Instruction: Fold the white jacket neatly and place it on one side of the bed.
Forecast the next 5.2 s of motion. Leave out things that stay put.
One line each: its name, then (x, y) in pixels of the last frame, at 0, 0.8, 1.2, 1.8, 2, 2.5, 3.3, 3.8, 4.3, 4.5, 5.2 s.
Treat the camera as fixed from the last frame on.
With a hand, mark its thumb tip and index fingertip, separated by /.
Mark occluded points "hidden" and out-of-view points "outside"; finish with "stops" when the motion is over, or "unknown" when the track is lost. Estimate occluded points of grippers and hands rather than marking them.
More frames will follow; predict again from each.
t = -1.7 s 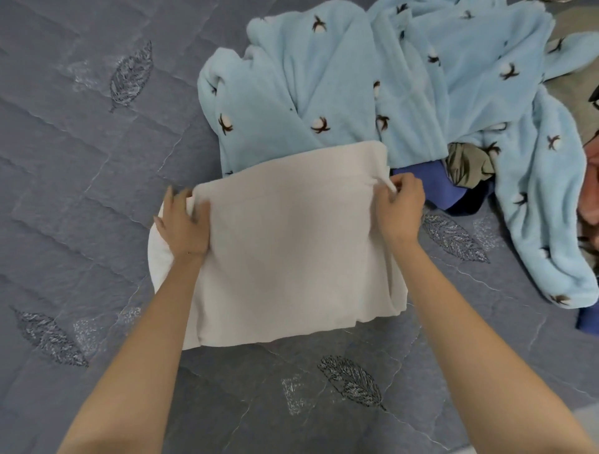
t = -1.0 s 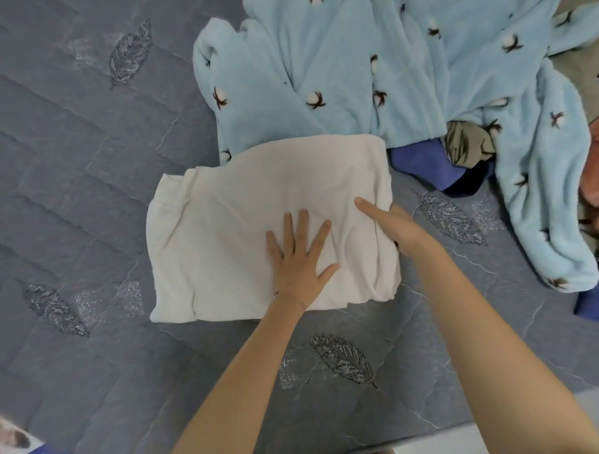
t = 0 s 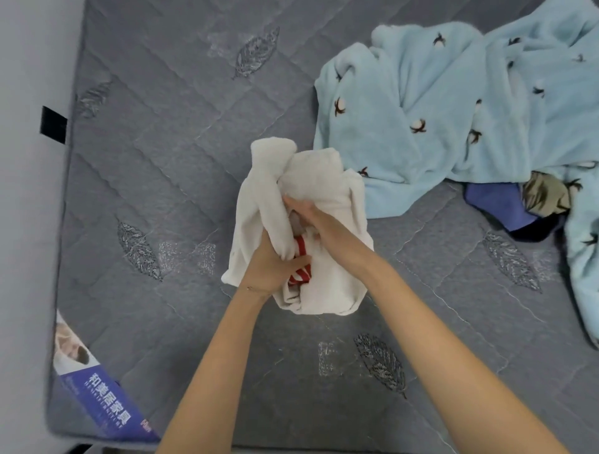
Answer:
white jacket with red stripes: (299, 225) (285, 231) (286, 233) (282, 249) (283, 255) (273, 245) (280, 249) (280, 248) (280, 252) (260, 269) (124, 364)
left hand: (312, 255)/(293, 223) (289, 249)/(271, 224) (258, 259)/(217, 257) (221, 214)/(212, 204) (204, 233)/(203, 240) (190, 229)/(198, 241) (210, 233)/(219, 218) (220, 258)/(225, 261) (231, 247)/(235, 259) (207, 280)/(206, 281) (45, 370)/(35, 379)
right hand: (297, 202)/(281, 199) (279, 196)/(284, 173) (266, 187)/(274, 143) (295, 226)/(301, 216) (306, 225)/(340, 208) (320, 164)/(323, 176) (255, 218)/(265, 210) (273, 223)/(285, 196) (293, 238)/(305, 224) (274, 262)/(284, 247) (117, 364)/(133, 360)

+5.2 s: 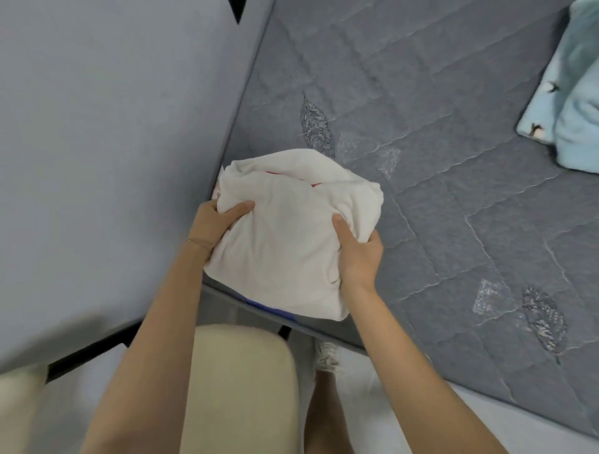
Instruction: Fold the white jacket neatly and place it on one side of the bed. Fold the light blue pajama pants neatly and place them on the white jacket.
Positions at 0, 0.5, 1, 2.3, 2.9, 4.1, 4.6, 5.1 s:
white jacket with red stripes: (290, 234) (282, 237) (261, 227) stops
light blue pajama pants: (571, 103) (571, 103) (571, 103) (571, 103) (571, 103) (497, 111) (516, 109) (508, 142)
left hand: (254, 202)/(243, 208) (243, 210)/(235, 217) (343, 225)/(326, 191) outside outside outside outside unknown
right hand: (334, 217)/(341, 221) (320, 219)/(337, 219) (395, 228)/(436, 189) unknown

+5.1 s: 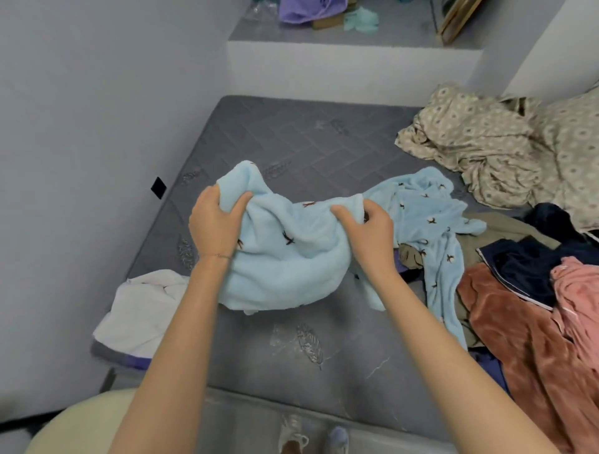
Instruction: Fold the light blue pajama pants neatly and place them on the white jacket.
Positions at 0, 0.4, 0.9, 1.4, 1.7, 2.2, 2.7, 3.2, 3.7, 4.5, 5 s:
light blue pajama pants: (285, 248) (268, 273) (266, 275) (270, 273) (272, 277) (276, 283) (270, 287) (261, 287) (264, 283) (265, 287) (256, 224)
left hand: (248, 190)/(231, 202) (240, 223)/(223, 239) (247, 262)/(231, 274) (238, 263)/(241, 276) (253, 242)/(252, 237) (267, 256)/(269, 252) (252, 288)/(252, 278) (241, 257)/(238, 250) (252, 276)/(248, 264) (225, 278)/(223, 275) (210, 172)/(200, 175)
right hand: (336, 205)/(351, 223) (301, 239)/(318, 258) (296, 286)/(306, 296) (275, 265)/(290, 255) (275, 258)/(291, 254) (275, 270)/(276, 272) (259, 301)/(266, 292) (259, 257)/(273, 266) (266, 253)/(274, 265) (287, 274)/(292, 282) (280, 177)/(292, 184)

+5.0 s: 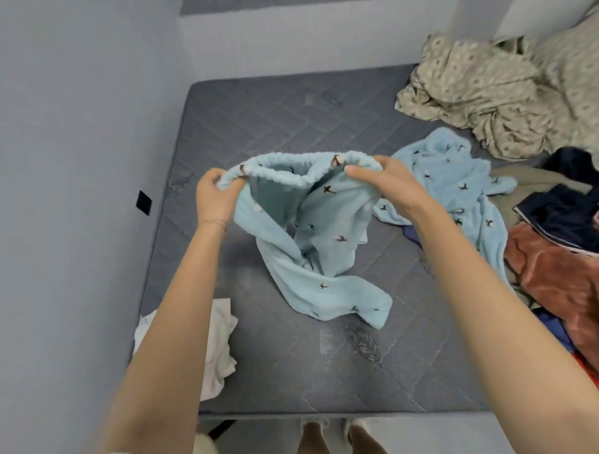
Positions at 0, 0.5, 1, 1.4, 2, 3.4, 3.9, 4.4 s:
light blue pajama pants: (314, 229) (332, 126) (339, 66) (363, 46) (348, 173) (329, 170) (344, 153) (389, 190)
left hand: (244, 176)/(235, 182) (224, 88)/(212, 102) outside outside (313, 57)/(308, 64) (319, 22)/(332, 31) (308, 119)/(306, 137) (390, 133)/(383, 156)
right hand: (344, 167)/(351, 173) outside outside outside (396, 40)/(410, 41) (304, 90)/(317, 16) (364, 0)/(385, 39) (478, 61)/(481, 96)

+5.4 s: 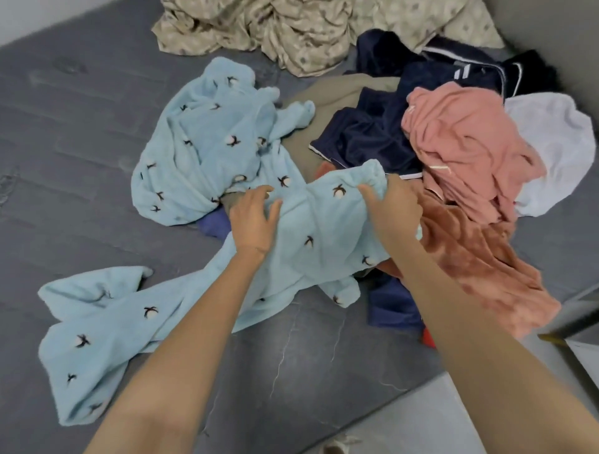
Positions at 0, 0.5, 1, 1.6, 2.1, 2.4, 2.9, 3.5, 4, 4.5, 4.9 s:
light blue pajama pants: (271, 267) (225, 282) (213, 287) (202, 284) (214, 278) (225, 285) (198, 286) (198, 286) (169, 283) (181, 285) (205, 283)
left hand: (276, 200)/(269, 195) (198, 259)/(185, 232) (90, 319)/(98, 291) (56, 303)/(60, 316) (84, 334)/(80, 317) (119, 348)/(106, 332) (46, 320)/(58, 316) (65, 325)/(64, 316) (18, 274)/(16, 263) (80, 300)/(74, 279) (103, 354)/(100, 342)
right hand: (363, 184)/(386, 181) (232, 263)/(234, 218) (140, 317)/(156, 276) (154, 267)/(167, 280) (127, 319)/(149, 281) (133, 322)/(149, 299) (153, 289)/(150, 257) (134, 272)/(148, 279) (126, 239)/(139, 236) (120, 282)/(135, 253) (159, 323)/(166, 300)

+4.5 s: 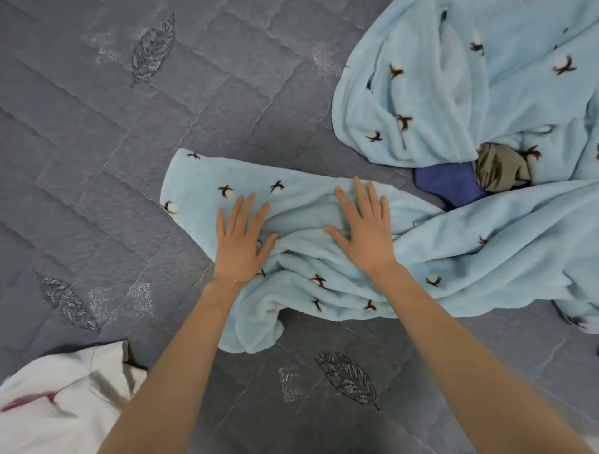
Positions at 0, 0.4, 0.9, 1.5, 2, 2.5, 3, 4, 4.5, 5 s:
light blue pajama pants: (412, 253) (433, 257) (448, 251) (468, 269) (476, 279) (503, 290) (492, 286) (460, 280) (414, 250) (392, 240)
left hand: (275, 232)/(264, 202) (305, 307)/(283, 285) (270, 318)/(266, 307) (301, 351)/(303, 345) (328, 337)/(329, 327) (313, 344)/(319, 336) (280, 322)/(288, 321) (241, 203)/(231, 200) (218, 202)/(211, 228) (192, 151)/(185, 163)
right hand: (326, 224)/(339, 190) (363, 287)/(370, 260) (406, 287)/(408, 264) (435, 317)/(432, 299) (403, 306)/(406, 269) (364, 344)/(393, 358) (414, 326)/(416, 321) (461, 213)/(465, 220) (416, 190)/(416, 181) (407, 167)/(412, 173)

